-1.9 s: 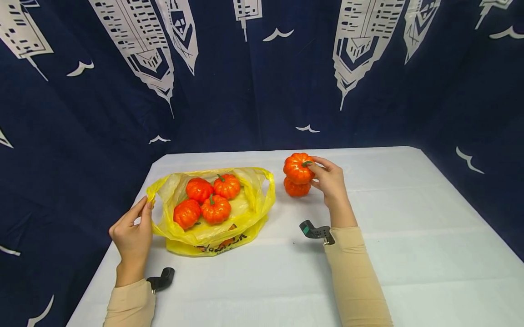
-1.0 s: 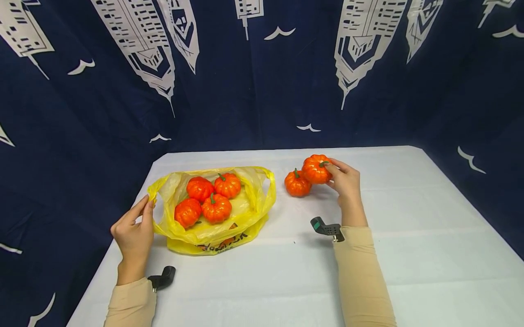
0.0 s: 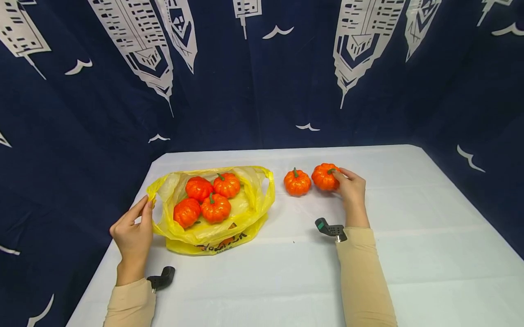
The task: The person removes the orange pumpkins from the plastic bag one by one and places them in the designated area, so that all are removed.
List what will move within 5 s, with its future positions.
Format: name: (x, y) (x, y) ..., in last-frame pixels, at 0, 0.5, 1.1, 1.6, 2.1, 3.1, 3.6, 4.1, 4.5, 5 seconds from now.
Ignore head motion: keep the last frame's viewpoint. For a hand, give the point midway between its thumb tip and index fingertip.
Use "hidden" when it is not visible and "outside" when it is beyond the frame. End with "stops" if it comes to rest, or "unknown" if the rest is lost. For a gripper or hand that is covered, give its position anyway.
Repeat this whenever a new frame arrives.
right hand: (343, 169) (342, 172) (341, 173) (343, 173) (343, 172) (354, 165) (353, 150) (333, 148) (310, 153) (283, 160)

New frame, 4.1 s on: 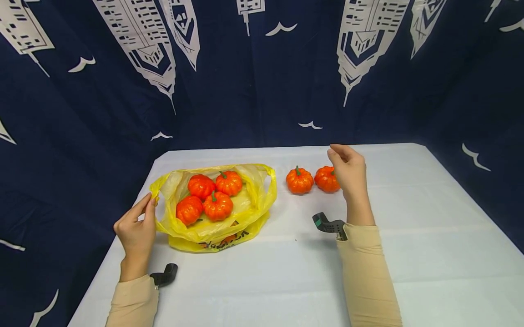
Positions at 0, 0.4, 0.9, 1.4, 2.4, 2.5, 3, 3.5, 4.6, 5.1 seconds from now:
right hand: (336, 147) (313, 151) (286, 158) (254, 159) (225, 178) (226, 180) (228, 190) (230, 196) (226, 204) (227, 206)

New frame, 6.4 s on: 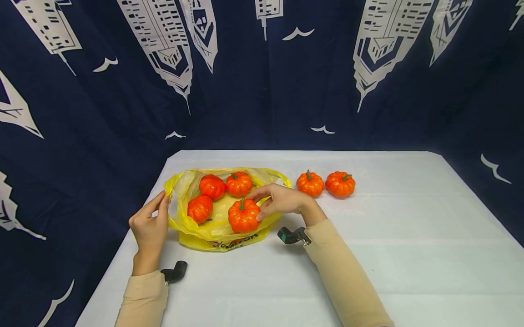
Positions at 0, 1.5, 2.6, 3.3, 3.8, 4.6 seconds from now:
small orange pumpkin: (244, 216) (271, 205) (303, 180) (327, 164) (342, 160) (365, 161)
right hand: (257, 210) (286, 201) (318, 178) (342, 164) (357, 161) (381, 164)

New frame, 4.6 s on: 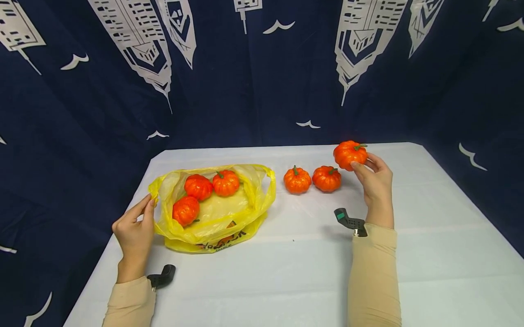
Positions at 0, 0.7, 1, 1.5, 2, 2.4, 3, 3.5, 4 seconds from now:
small orange pumpkin: (350, 155) (360, 168) (360, 172) (360, 176) stops
right hand: (365, 157) (374, 170) (374, 173) (373, 176) (373, 177) (375, 177) (376, 164) (347, 151) (313, 148)

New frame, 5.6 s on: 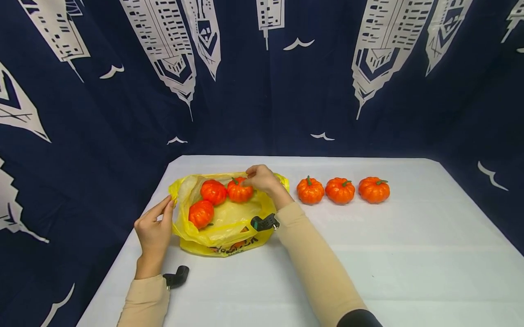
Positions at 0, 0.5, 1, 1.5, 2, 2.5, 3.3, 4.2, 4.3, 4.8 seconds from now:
small orange pumpkin: (240, 190) (240, 190) (241, 191) (241, 190) (240, 192) (240, 193) (236, 197) (243, 204) (246, 207) (255, 210)
right hand: (249, 178) (249, 181) (250, 185) (248, 186) (247, 188) (248, 189) (243, 192) (252, 200) (255, 203) (265, 206)

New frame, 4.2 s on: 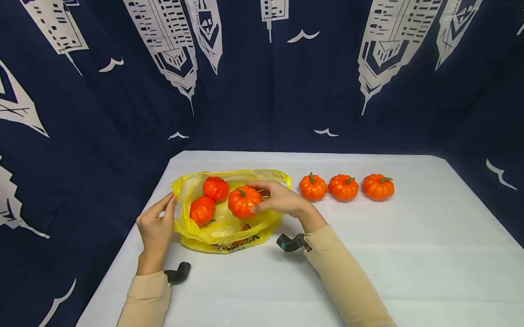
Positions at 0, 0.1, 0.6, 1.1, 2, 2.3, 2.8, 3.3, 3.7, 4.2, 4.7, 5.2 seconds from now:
small orange pumpkin: (245, 202) (247, 205) (257, 208) (275, 210) (306, 202) (311, 203) (315, 208) (315, 213) stops
right hand: (254, 197) (256, 200) (267, 204) (286, 205) (316, 198) (321, 199) (325, 204) (325, 209) (325, 211) (326, 211) (326, 211) (326, 205)

